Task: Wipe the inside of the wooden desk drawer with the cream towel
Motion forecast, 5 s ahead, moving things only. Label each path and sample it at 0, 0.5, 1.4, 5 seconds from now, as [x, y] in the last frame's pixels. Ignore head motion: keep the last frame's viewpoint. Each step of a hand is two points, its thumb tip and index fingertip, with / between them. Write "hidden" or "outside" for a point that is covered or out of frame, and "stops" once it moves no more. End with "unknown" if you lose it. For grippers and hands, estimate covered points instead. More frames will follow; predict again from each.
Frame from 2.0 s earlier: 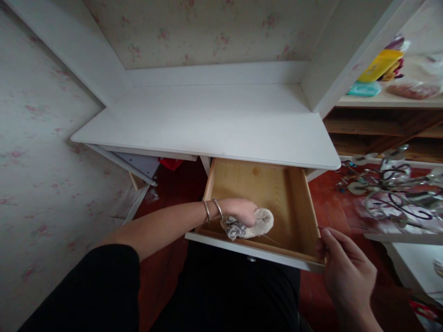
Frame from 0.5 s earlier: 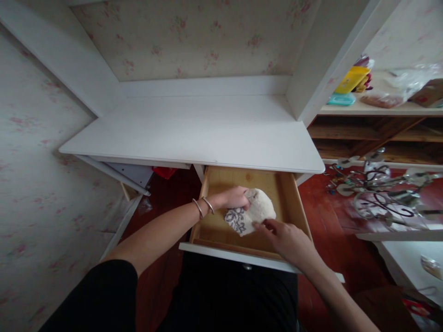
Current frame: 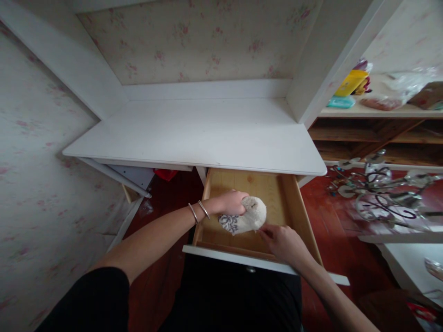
cream patterned towel: [246, 215] [236, 210] [220, 190] [199, 228]
wooden desk drawer with white front: [255, 219] [255, 219] [255, 219] [262, 199]
left hand: [241, 211]/[249, 208] [233, 204]/[241, 201] [215, 194]/[215, 198] [179, 221]/[181, 216]
right hand: [262, 230]/[261, 238] [271, 231]/[270, 241] [269, 237]/[263, 238] [286, 228]/[280, 226]

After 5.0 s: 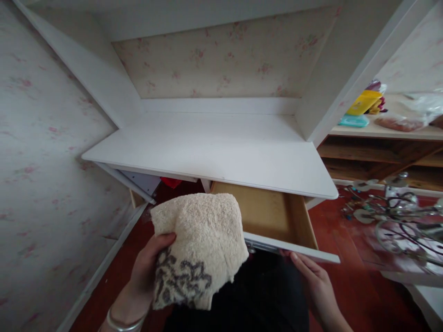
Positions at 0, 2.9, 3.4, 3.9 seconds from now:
cream patterned towel: [197, 247] hidden hidden [226, 192]
wooden desk drawer with white front: [267, 219] [254, 194] stops
right hand: [291, 255]/[284, 251] [317, 178]/[321, 171] [317, 178]/[319, 172] [315, 184]/[315, 175]

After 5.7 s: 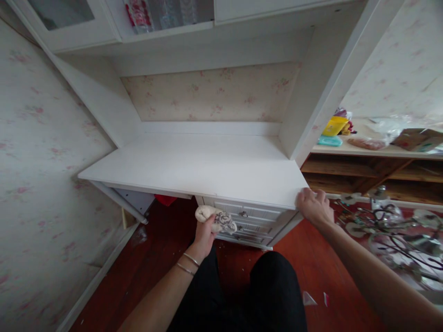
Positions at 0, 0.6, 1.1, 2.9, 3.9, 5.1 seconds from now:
cream patterned towel: [217, 219] [237, 230] [226, 204] [221, 181] [218, 183] [224, 162]
left hand: [215, 215]/[212, 212] [232, 226]/[233, 217] [208, 192]/[210, 187] [213, 186]/[209, 181] [195, 184]/[197, 171] [191, 146]/[197, 148]
right hand: [297, 195]/[297, 189] [245, 229]/[241, 213] [250, 184]/[250, 185] [240, 180]/[238, 177] [248, 179]/[241, 174] [259, 150]/[251, 146]

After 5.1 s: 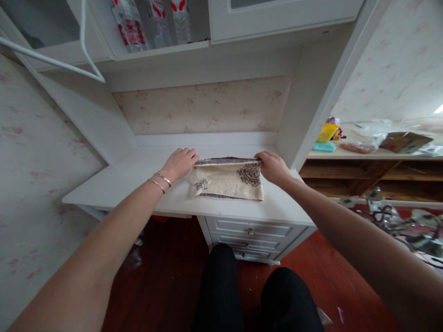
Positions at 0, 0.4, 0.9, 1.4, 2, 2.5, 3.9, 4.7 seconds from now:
cream patterned towel: [228, 179] [226, 186] [226, 188] [223, 187] [220, 192] [224, 187] [220, 192] [236, 183]
left hand: [191, 163]/[197, 165] [188, 196]/[199, 195] [218, 173]/[222, 170] [228, 178]/[221, 179] [209, 172]/[205, 160] [219, 181]/[211, 171] [212, 172]/[214, 180] [232, 162]/[231, 162]
right hand: [263, 164]/[254, 161] [264, 200]/[255, 199] [246, 200]/[239, 195] [225, 201]/[233, 189] [236, 187]/[239, 174] [231, 188]/[238, 170] [234, 179]/[235, 181] [247, 171]/[249, 163]

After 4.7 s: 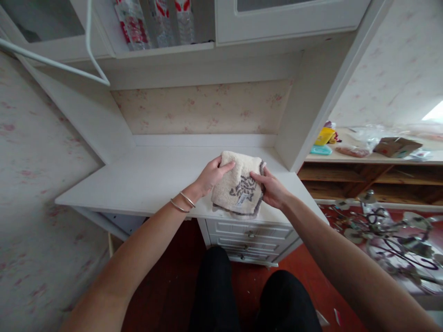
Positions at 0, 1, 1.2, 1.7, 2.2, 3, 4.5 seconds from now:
cream patterned towel: [238, 184] [232, 193] [227, 191] [229, 192] [229, 194] [227, 188] [227, 188]
left hand: [236, 163]/[234, 163] [220, 193]/[219, 182] [224, 211]/[227, 195] [220, 204]/[222, 198] [215, 205]/[215, 209] [240, 247]/[242, 245] [257, 237]/[259, 236]
right hand: [251, 172]/[252, 164] [242, 190]/[242, 178] [236, 205]/[230, 194] [249, 205]/[237, 201] [244, 216]/[238, 212] [273, 211]/[267, 205] [278, 210]/[272, 201]

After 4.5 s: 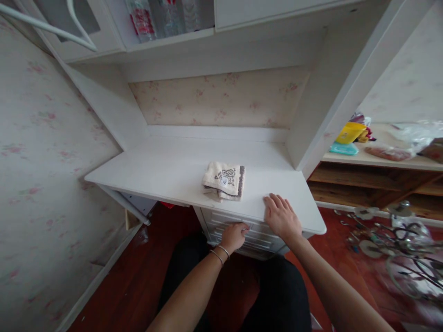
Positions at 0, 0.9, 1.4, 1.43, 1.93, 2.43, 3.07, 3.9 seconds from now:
cream patterned towel: [224, 181] [223, 180] [227, 177] [227, 178] [230, 215] [225, 229] [263, 238] [250, 299]
wooden desk drawer with white front: [242, 224] [238, 248] [236, 262] [236, 264] [233, 284] [240, 281] [232, 281] [228, 275]
left hand: [247, 231]/[250, 230] [242, 287]/[247, 287] unknown
right hand: [270, 208]/[266, 198] [222, 195]/[229, 180] [216, 187]/[215, 174] [218, 186]/[216, 173] [223, 233]/[214, 222] [211, 245]/[206, 225] [267, 257]/[250, 236] [239, 324]/[229, 306]

